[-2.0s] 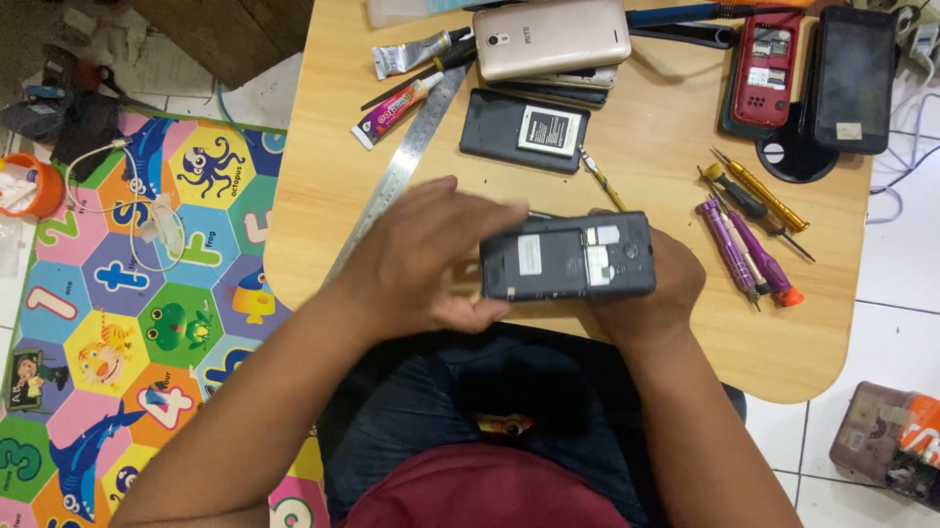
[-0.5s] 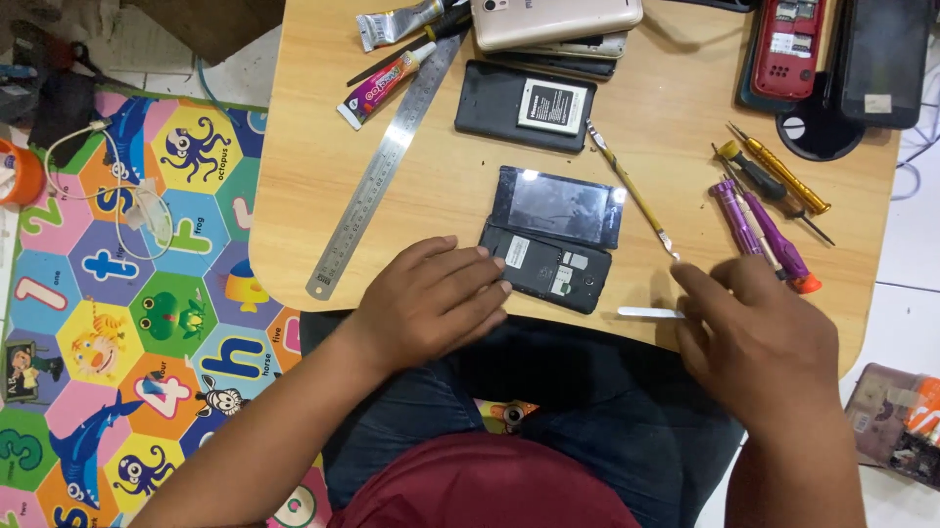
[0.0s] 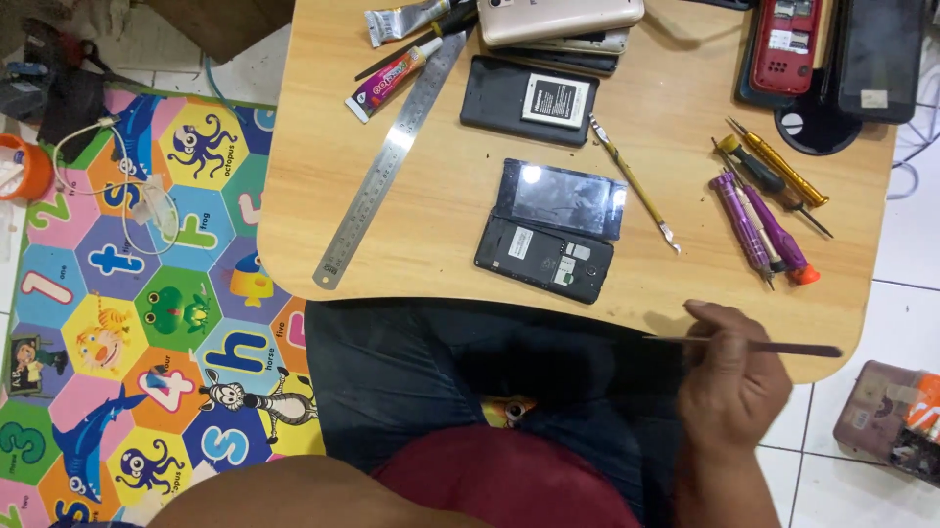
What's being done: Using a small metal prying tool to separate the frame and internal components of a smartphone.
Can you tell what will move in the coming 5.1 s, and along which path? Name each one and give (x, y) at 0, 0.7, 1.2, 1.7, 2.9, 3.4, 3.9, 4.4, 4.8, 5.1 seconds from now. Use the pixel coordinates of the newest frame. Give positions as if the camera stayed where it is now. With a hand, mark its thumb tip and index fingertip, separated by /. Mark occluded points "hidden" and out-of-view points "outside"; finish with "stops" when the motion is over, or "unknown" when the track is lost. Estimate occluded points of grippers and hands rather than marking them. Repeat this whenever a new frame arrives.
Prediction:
opened black smartphone with attached screen: (548, 243) (548, 243) (568, 256) (576, 256) stops
metal tweezers: (742, 345) (688, 360) (697, 391) (658, 430) (613, 377) (722, 316) (672, 219) (677, 228) (735, 272) (892, 378)
yellow-handled prying tool: (634, 183) (634, 183) (634, 183) (634, 183) (634, 183) (634, 183) (634, 183) (648, 200) (705, 237) (893, 342)
right hand: (733, 326)/(702, 308) (668, 338)/(663, 325) (673, 377)/(670, 365) (624, 416)/(623, 406) (619, 390)/(605, 351) (673, 319)/(696, 296) (651, 233)/(669, 232) (664, 240)/(685, 256) (710, 279)/(714, 285) (837, 371)/(824, 380)

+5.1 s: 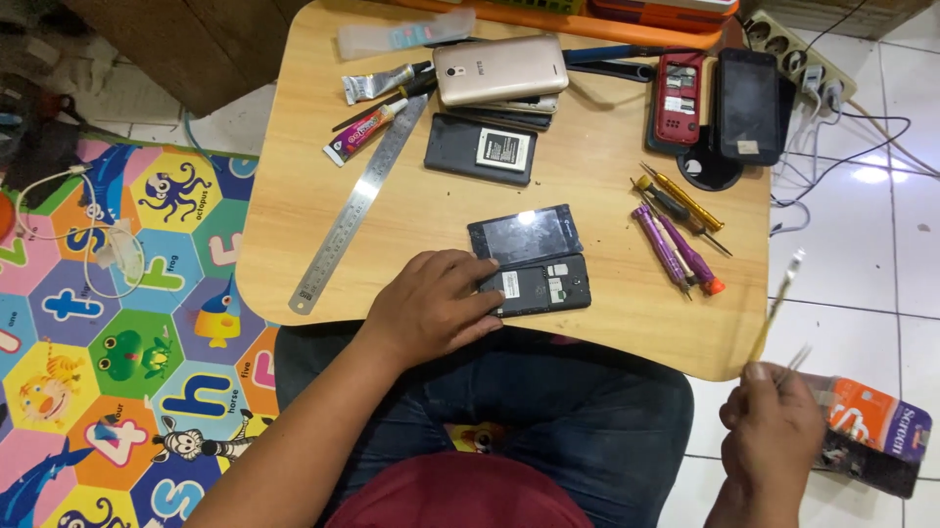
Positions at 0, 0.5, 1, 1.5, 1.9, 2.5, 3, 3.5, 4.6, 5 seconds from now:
metal tweezers: (795, 367) (820, 387) (815, 382) (700, 320) (673, 277) (567, 406) (549, 390) (542, 384) (583, 356) (567, 359)
yellow-handled prying tool: (771, 320) (828, 333) (818, 332) (663, 288) (610, 232) stops
left hand: (499, 322)/(497, 297) (499, 322)/(497, 297) (499, 321)/(496, 297) (499, 321)/(496, 298) (499, 316)/(492, 294) (528, 385)/(531, 376) (521, 381)/(524, 373) (522, 377)/(528, 369) (477, 330)/(493, 303) (490, 324)/(494, 291)
right hand: (753, 365)/(745, 374) (784, 373)/(782, 391) (779, 371)/(778, 386) (681, 332)/(682, 344) (662, 300)/(673, 260) (560, 417)/(550, 391) (545, 401)/(540, 384) (534, 395)/(531, 379) (589, 378)/(596, 379) (577, 383)/(576, 376)

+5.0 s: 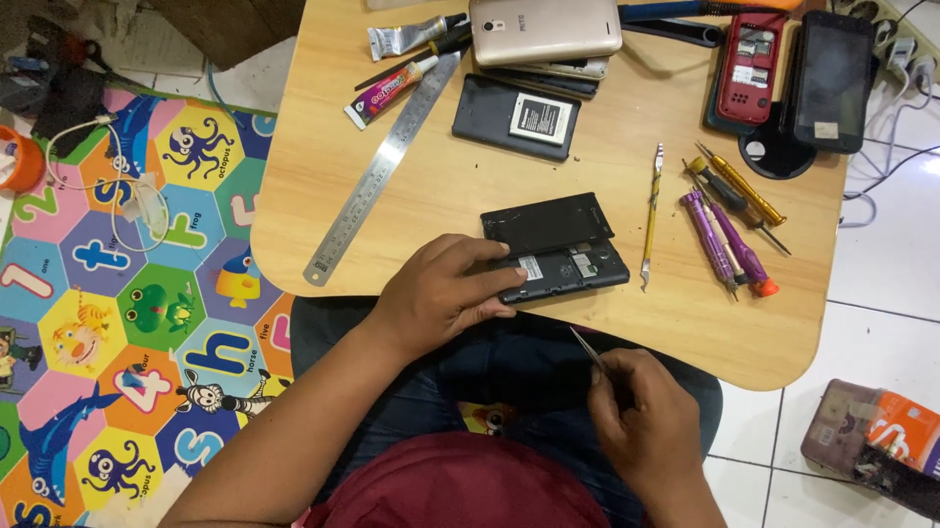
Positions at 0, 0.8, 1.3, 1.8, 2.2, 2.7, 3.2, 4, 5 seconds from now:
metal tweezers: (590, 352) (580, 324) (567, 311) (566, 320) (551, 323) (551, 318) (543, 326) (538, 310) (544, 304)
left hand: (512, 309)/(518, 276) (507, 297)/(518, 264) (502, 283)/(515, 248) (507, 298)/(518, 262) (511, 305)/(515, 263) (510, 304)/(515, 261) (512, 306)/(508, 271) (518, 311)/(518, 282) (531, 299)/(519, 274)
right hand: (600, 378)/(599, 371) (594, 346)/(590, 339) (588, 338)/(580, 328) (585, 341)/(579, 327) (575, 338)/(567, 323) (576, 337)/(570, 324) (565, 345)/(561, 338) (561, 314)/(567, 323) (551, 332)/(563, 309)

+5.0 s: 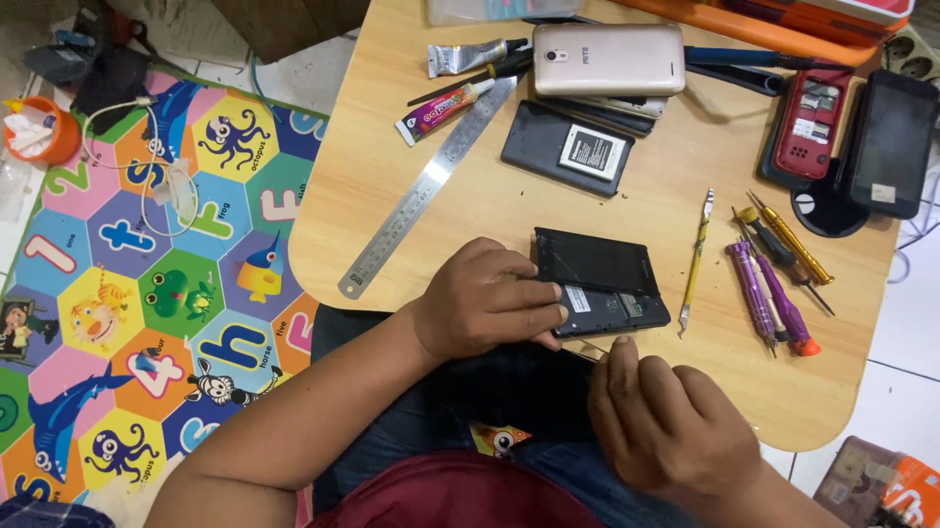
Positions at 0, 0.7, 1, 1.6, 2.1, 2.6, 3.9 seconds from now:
opened black smartphone with attached screen: (599, 296) (593, 290) (594, 281) (570, 268) (568, 267) (604, 278) (565, 310)
metal tweezers: (586, 351) (576, 350) (573, 349) (579, 299) (580, 283) (655, 326) (624, 465)
left hand: (569, 339)/(560, 314) (566, 347)/(564, 328) (568, 337)/(566, 327) (554, 310)/(567, 283) (553, 299)/(565, 271) (551, 316)/(563, 292) (514, 361)/(525, 340)
right hand: (592, 382)/(605, 358) (583, 353)/(617, 367) (587, 344)/(615, 352) (602, 288)/(611, 296) (593, 283)/(588, 286) (686, 337)/(673, 328) (590, 446)/(578, 433)

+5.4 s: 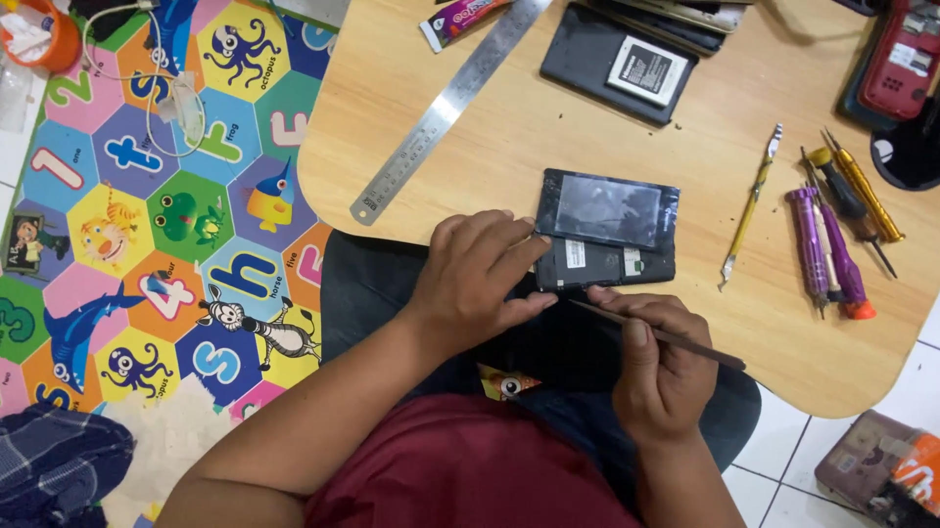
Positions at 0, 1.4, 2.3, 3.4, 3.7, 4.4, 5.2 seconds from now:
opened black smartphone with attached screen: (607, 246) (616, 239) (618, 242) (610, 257) (609, 256) (609, 252) (644, 223)
metal tweezers: (656, 333) (639, 310) (656, 316) (634, 334) (643, 330) (630, 321) (741, 358)
left hand: (556, 290)/(541, 245) (557, 284)/(559, 250) (562, 288)/(560, 248) (553, 298)/(552, 264) (551, 298)/(551, 264) (559, 291)/(553, 259) (582, 247)/(585, 208)
right hand: (638, 321)/(625, 311) (610, 293)/(609, 290) (619, 293)/(617, 294) (601, 321)/(596, 313) (610, 316)/(602, 311) (594, 301)/(594, 295) (703, 338)/(699, 322)

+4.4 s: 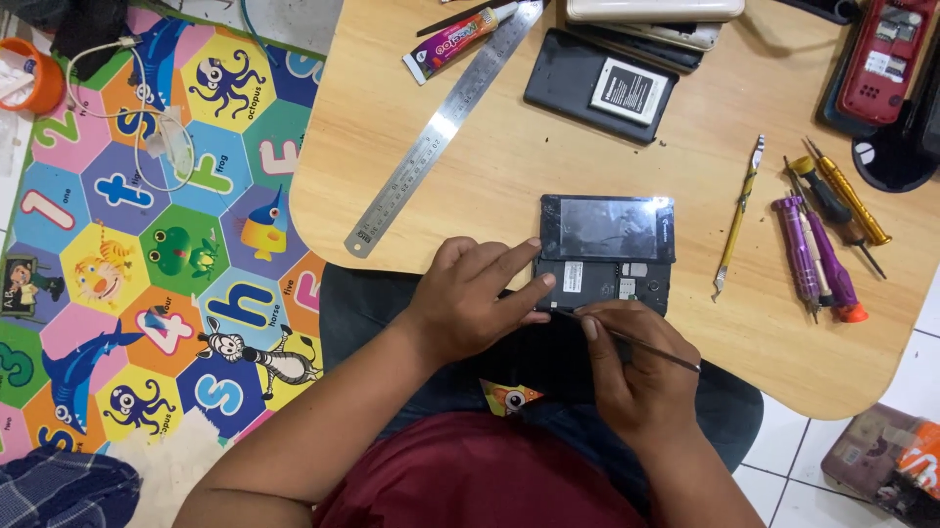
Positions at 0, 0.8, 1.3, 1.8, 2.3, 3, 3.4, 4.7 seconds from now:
opened black smartphone with attached screen: (604, 270) (635, 242) (648, 239) (638, 242) (655, 236) (625, 208) (601, 241) (597, 230)
metal tweezers: (629, 339) (739, 370) (727, 374) (733, 387) (736, 386) (731, 381) (717, 382) (719, 333)
left hand: (557, 310)/(549, 281) (577, 267)/(577, 230) (587, 260)/(589, 224) (576, 265)/(588, 228) (596, 243)/(599, 213) (569, 154)/(562, 183) (547, 217)/(553, 202) (540, 183)/(553, 208)
right hand: (591, 319)/(591, 315) (701, 351)/(696, 335) (717, 367)/(688, 336) (707, 358)/(700, 348) (694, 361)/(696, 354) (686, 364)/(690, 356) (672, 362)/(678, 361) (682, 307)/(680, 303)

